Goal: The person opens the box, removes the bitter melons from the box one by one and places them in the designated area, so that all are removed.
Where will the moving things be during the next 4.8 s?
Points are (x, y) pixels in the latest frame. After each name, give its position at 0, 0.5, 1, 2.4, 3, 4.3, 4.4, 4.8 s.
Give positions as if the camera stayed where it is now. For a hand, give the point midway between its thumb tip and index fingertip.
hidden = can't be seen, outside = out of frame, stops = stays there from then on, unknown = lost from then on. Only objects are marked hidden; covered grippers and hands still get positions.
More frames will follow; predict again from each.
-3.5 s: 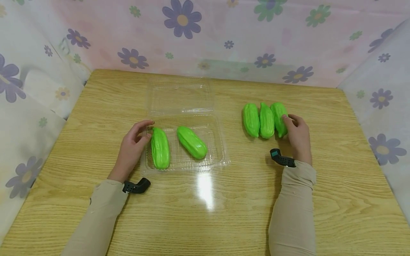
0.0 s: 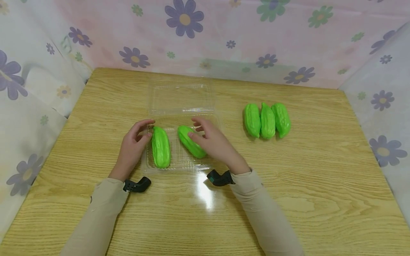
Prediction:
green bitter melon: (192, 142) (190, 142) (187, 143) (186, 136) (192, 128) (224, 117) (227, 116) (240, 112)
right hand: (193, 125) (190, 134) (188, 142) (186, 137) (191, 127) (225, 107) (228, 105) (242, 100)

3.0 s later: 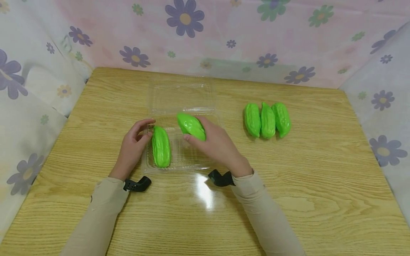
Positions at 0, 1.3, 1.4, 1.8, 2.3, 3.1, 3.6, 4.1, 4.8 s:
green bitter melon: (192, 128) (224, 117) (227, 115) (240, 111) (259, 106) (286, 107) (303, 116) (306, 125) (303, 128)
right hand: (191, 126) (225, 106) (228, 105) (243, 100) (263, 94) (293, 97) (312, 109) (317, 116) (317, 118)

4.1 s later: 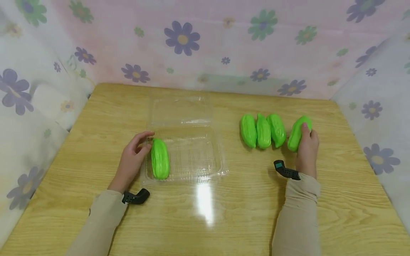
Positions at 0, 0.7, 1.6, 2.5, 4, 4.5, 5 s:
right hand: (309, 125) (309, 127) (305, 125) (303, 124) (312, 122) (294, 115) (273, 113)

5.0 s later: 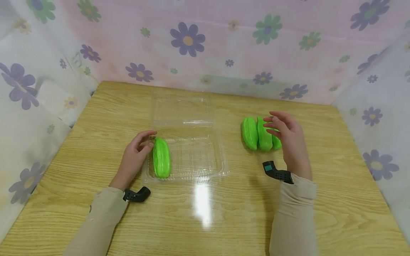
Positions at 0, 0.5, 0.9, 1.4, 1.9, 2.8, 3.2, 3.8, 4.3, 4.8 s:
right hand: (276, 116) (249, 117) (227, 121) (203, 132) (189, 138) (167, 143) (164, 145) (159, 150) (162, 152) (163, 151)

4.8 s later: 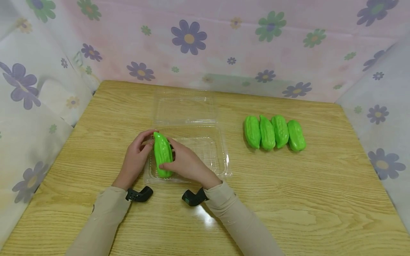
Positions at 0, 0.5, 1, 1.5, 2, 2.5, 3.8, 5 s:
green bitter melon: (163, 154) (164, 151) (164, 146) (170, 138) (186, 125) (211, 111) (268, 103) (306, 112)
right hand: (164, 151) (167, 148) (167, 142) (174, 133) (191, 121) (217, 110) (278, 102) (315, 109)

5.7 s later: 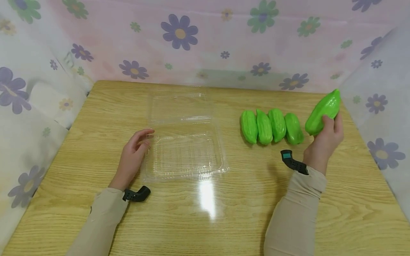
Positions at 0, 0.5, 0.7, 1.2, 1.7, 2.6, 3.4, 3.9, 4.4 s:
green bitter melon: (323, 113) (321, 119) (320, 121) (314, 125) (310, 126) (307, 128) stops
right hand: (337, 110) (337, 116) (334, 118) (329, 122) (323, 124) (324, 124) (338, 126) (344, 127) (346, 122)

